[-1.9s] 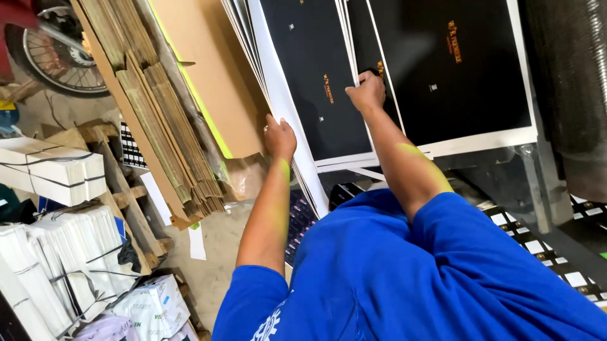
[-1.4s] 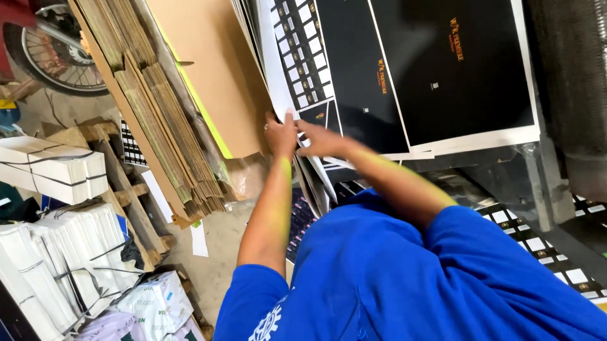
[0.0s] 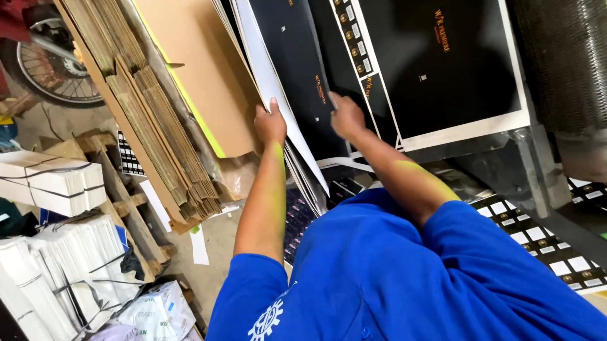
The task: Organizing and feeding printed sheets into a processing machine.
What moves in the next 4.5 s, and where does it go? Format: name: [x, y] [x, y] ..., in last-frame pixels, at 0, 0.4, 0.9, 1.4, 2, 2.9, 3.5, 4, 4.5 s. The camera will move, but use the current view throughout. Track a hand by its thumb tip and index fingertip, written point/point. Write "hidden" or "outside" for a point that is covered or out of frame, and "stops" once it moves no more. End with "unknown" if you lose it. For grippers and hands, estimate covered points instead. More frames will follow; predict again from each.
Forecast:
stack of white-backed printed sheets: [270, 90] [270, 94] [266, 89] [266, 90] [274, 98] [275, 109] [273, 89] [261, 84] [261, 77]
bunch of black sheets with gold lettering: hidden hidden hidden [437, 62] [422, 91] [414, 117] [421, 109] [401, 72] [393, 54]
left hand: [273, 102]/[267, 108] [276, 111]/[266, 106] [273, 106]/[260, 105] [268, 111]/[257, 109] [272, 108]/[259, 105] [271, 110]/[260, 108] [267, 110]/[257, 108] [267, 109]/[256, 108] [272, 106]/[255, 101]
right hand: [332, 114]/[331, 95] [324, 111]/[329, 97] [324, 107]/[333, 106] [393, 100]/[400, 73] [375, 144]/[383, 121] [501, 138]/[493, 137] [424, 125]/[424, 143] [421, 106]/[416, 96] [419, 107]/[420, 97]

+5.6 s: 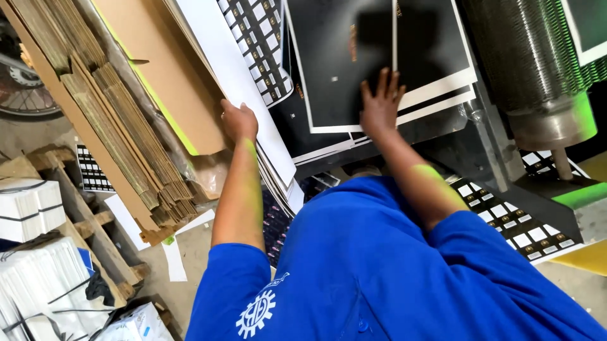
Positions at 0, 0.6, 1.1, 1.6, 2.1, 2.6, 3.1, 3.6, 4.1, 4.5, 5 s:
stack of white-backed printed sheets: [237, 85] [238, 88] [243, 101] [245, 97] [238, 83] [240, 76] [225, 66] [238, 81] [234, 83] [234, 88] [238, 86]
bunch of black sheets with gold lettering: [346, 43] [340, 43] [340, 43] [340, 43] [340, 43] [340, 43] [340, 43] [302, 60] [287, 49] [287, 52] [267, 57]
black sheets with white label grid: [258, 43] [260, 48] [213, 42] [439, 131] [535, 314] [523, 277] [507, 247] [494, 212] stops
right hand: [365, 108]/[370, 77] [274, 66]/[301, 55] [275, 85]/[247, 47] [511, 220]/[510, 213] outside [472, 308]/[475, 308] [470, 276]/[496, 293] [348, 83]/[360, 66] [322, 75]/[327, 72] [335, 62]/[340, 57] [308, 80]/[300, 70]

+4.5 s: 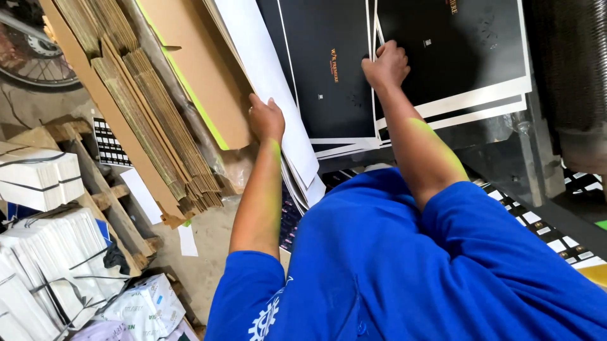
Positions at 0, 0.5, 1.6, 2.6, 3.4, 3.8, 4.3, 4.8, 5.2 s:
stack of white-backed printed sheets: [266, 85] [270, 84] [275, 96] [274, 115] [270, 109] [275, 111] [269, 105] stops
bunch of black sheets with gold lettering: [327, 52] [310, 62] hidden hidden hidden hidden hidden hidden hidden
black sheets with orange flame logos: hidden [371, 79] [371, 79] [371, 79] [352, 131] [363, 191] [354, 153] [359, 170] [360, 167]
left hand: [269, 101]/[261, 101] [272, 98]/[262, 98] [286, 97]/[258, 87] [268, 109]/[255, 88] [261, 117]/[241, 91] [257, 117]/[238, 92] [258, 116]/[238, 92] [255, 119]/[235, 95] [253, 121]/[232, 97]
right hand: [373, 62]/[379, 56] [344, 83]/[337, 72] [281, 159]/[279, 118] [308, 155]/[294, 136] [386, 149]/[397, 139] [354, 167]/[352, 159] [377, 150]/[375, 149] [359, 146]/[365, 138] [364, 143]/[365, 144]

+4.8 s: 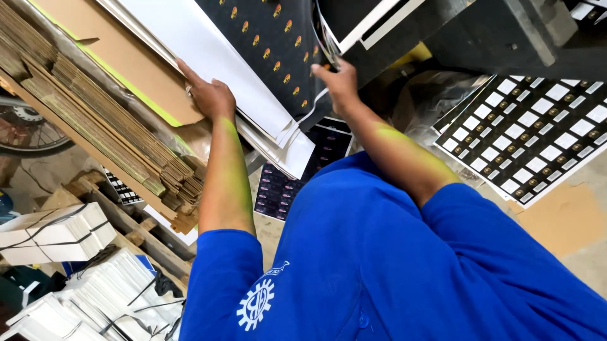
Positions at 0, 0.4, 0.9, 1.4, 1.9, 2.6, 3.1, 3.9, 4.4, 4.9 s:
stack of white-backed printed sheets: [218, 62] [215, 65] [206, 63] [208, 62] [160, 19] [200, 67] [176, 25] [189, 43] [189, 52] [187, 62]
black sheets with orange flame logos: [275, 43] [277, 43] [276, 29] [263, 22] [229, 38] [359, 105] [601, 162] [578, 192] outside [555, 137]
left hand: [210, 86]/[175, 64] [208, 89]/[173, 67] [208, 88]/[172, 66] [208, 88]/[171, 65] [212, 80]/[172, 57] [210, 79]/[171, 54] [206, 60]/[193, 52] [196, 90]/[164, 59] [199, 96]/[168, 68] [198, 94]/[162, 71]
right hand: [320, 67]/[327, 59] [328, 64]/[330, 66] [334, 57]/[336, 58] [305, 63]/[324, 41] [269, 63]/[259, 41] outside/[510, 87] [603, 269]/[600, 255] [577, 231]/[605, 231] [576, 217]/[592, 219] [511, 178]/[505, 202]

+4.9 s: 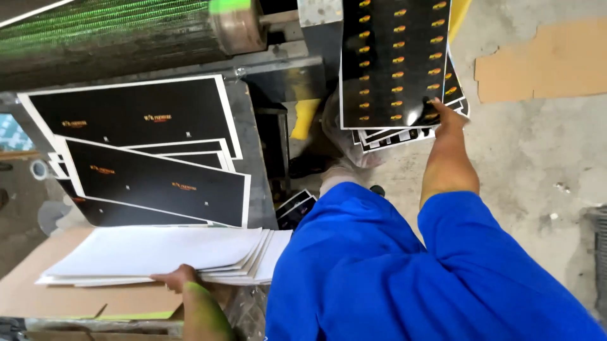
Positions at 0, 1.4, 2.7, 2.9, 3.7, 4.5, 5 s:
stack of white-backed printed sheets: [161, 254] [140, 257] [128, 258] [134, 259] [143, 264] [138, 269] [132, 264]
several black sheets with gold lettering: [156, 185] [156, 185] [156, 185] [156, 185] [167, 166] [164, 204] [167, 178]
left hand: [182, 265]/[152, 272] [177, 257]/[149, 266] [156, 250]/[149, 267] [173, 248]/[150, 268] [153, 272]/[165, 273] stops
right hand: [430, 95]/[459, 108] [180, 147]/[160, 131] [185, 239]/[169, 239] [183, 229]/[175, 226] [158, 136]/[142, 122] [149, 183]/[133, 164] [143, 165]/[142, 158]

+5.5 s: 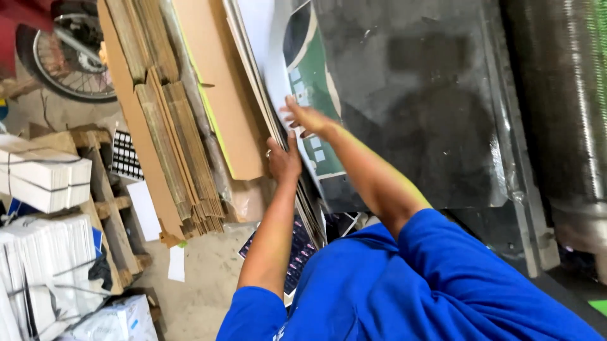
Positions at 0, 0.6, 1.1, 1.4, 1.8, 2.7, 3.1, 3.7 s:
black sheet with gold lettering: hidden outside outside [604, 103] [421, 80] [315, 83] [316, 85] [303, 78]
left hand: [290, 134]/[278, 142] [278, 147]/[266, 142] [277, 152]/[269, 146] [277, 151]/[268, 145] [282, 149]/[275, 143] [294, 146]/[285, 139] stops
right hand: [292, 96]/[287, 106] [434, 137]/[433, 134] [511, 145]/[502, 145] [538, 136]/[521, 132] [369, 188]/[370, 194] [348, 107]/[359, 101] [349, 105]/[360, 94] [319, 105]/[324, 101]

